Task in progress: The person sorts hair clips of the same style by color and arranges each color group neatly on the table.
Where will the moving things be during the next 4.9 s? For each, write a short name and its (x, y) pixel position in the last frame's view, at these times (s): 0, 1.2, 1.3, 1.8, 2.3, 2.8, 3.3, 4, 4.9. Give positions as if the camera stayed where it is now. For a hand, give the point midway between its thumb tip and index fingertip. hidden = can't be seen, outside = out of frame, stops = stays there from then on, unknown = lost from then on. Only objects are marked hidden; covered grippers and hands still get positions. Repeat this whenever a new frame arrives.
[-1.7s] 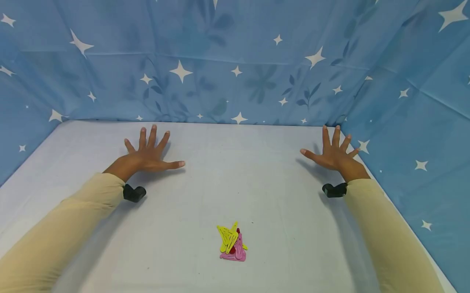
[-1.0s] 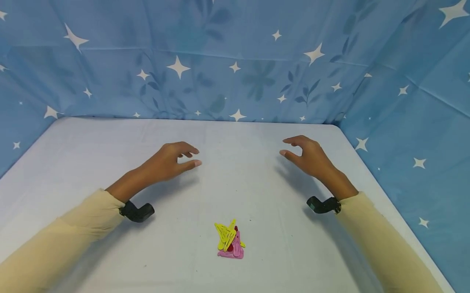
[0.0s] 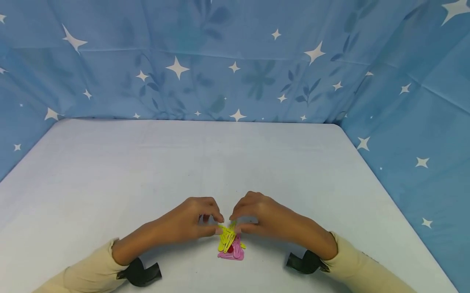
yellow snap hair clip: hidden (221, 241) (222, 240) (212, 235) (214, 234) (214, 214) (222, 197) (221, 166) (220, 156)
yellow snap hair clip: hidden (230, 244) (230, 241) (232, 232) (236, 227) (240, 217) (242, 200) (237, 174) (235, 156)
left hand: (225, 229) (218, 244) (219, 242) (222, 235) (222, 231) (220, 210) (227, 193) (226, 164) (223, 153)
right hand: (238, 226) (237, 246) (238, 244) (238, 231) (238, 224) (241, 213) (241, 196) (241, 169) (238, 151)

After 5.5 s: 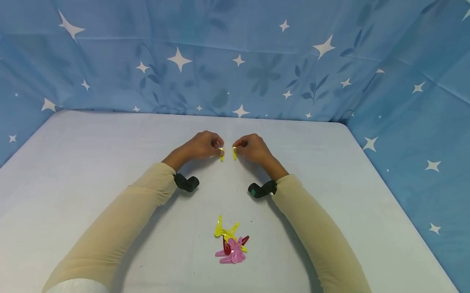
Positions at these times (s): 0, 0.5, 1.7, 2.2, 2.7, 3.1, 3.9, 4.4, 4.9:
right hand: (239, 148) (238, 146) (244, 150) (240, 161) (235, 177) (219, 197) (219, 226) (221, 230) (223, 229)

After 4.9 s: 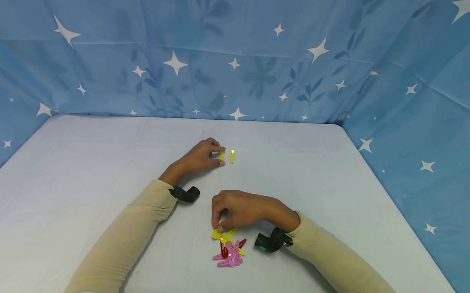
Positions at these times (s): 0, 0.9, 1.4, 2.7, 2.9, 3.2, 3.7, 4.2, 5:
yellow snap hair clip: (217, 234) (214, 213) (222, 203) (240, 164) (242, 160) (241, 154) stops
right hand: (220, 232) (218, 215) (224, 203) (242, 161) (243, 156) (243, 150) stops

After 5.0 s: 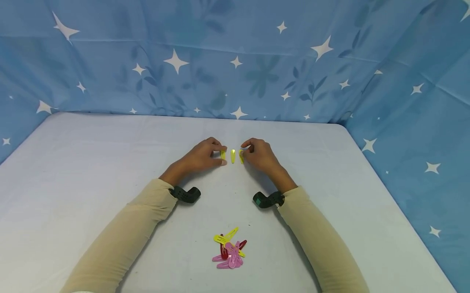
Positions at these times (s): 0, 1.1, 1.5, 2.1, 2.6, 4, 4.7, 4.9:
yellow snap hair clip: (220, 239) (220, 239) (220, 239) (220, 239) (219, 238) (219, 225) (223, 212) (224, 213)
right hand: (246, 150) (227, 188) (222, 207) (223, 224) (222, 240) (218, 225) (222, 214) (224, 215)

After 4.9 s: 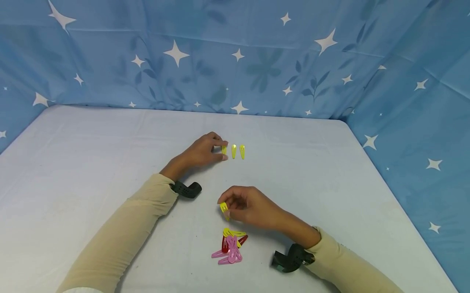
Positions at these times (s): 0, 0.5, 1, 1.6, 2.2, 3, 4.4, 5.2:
yellow snap hair clip: (225, 209) (226, 209) (222, 212) (226, 204) (235, 190) (251, 165) (252, 148) (249, 151)
right hand: (225, 210) (228, 205) (227, 209) (233, 202) (243, 190) (254, 168) (254, 144) (251, 148)

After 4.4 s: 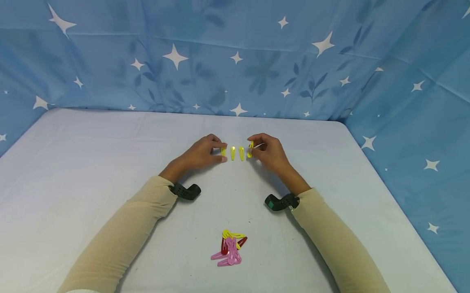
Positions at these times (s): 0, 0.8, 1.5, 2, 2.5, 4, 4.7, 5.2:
yellow snap hair clip: (228, 235) (228, 235) (228, 235) (228, 235) (228, 235) (229, 236) (229, 230) (233, 212)
right hand: (253, 146) (250, 149) (252, 146) (248, 151) (238, 181) (231, 232) (228, 223) (232, 207)

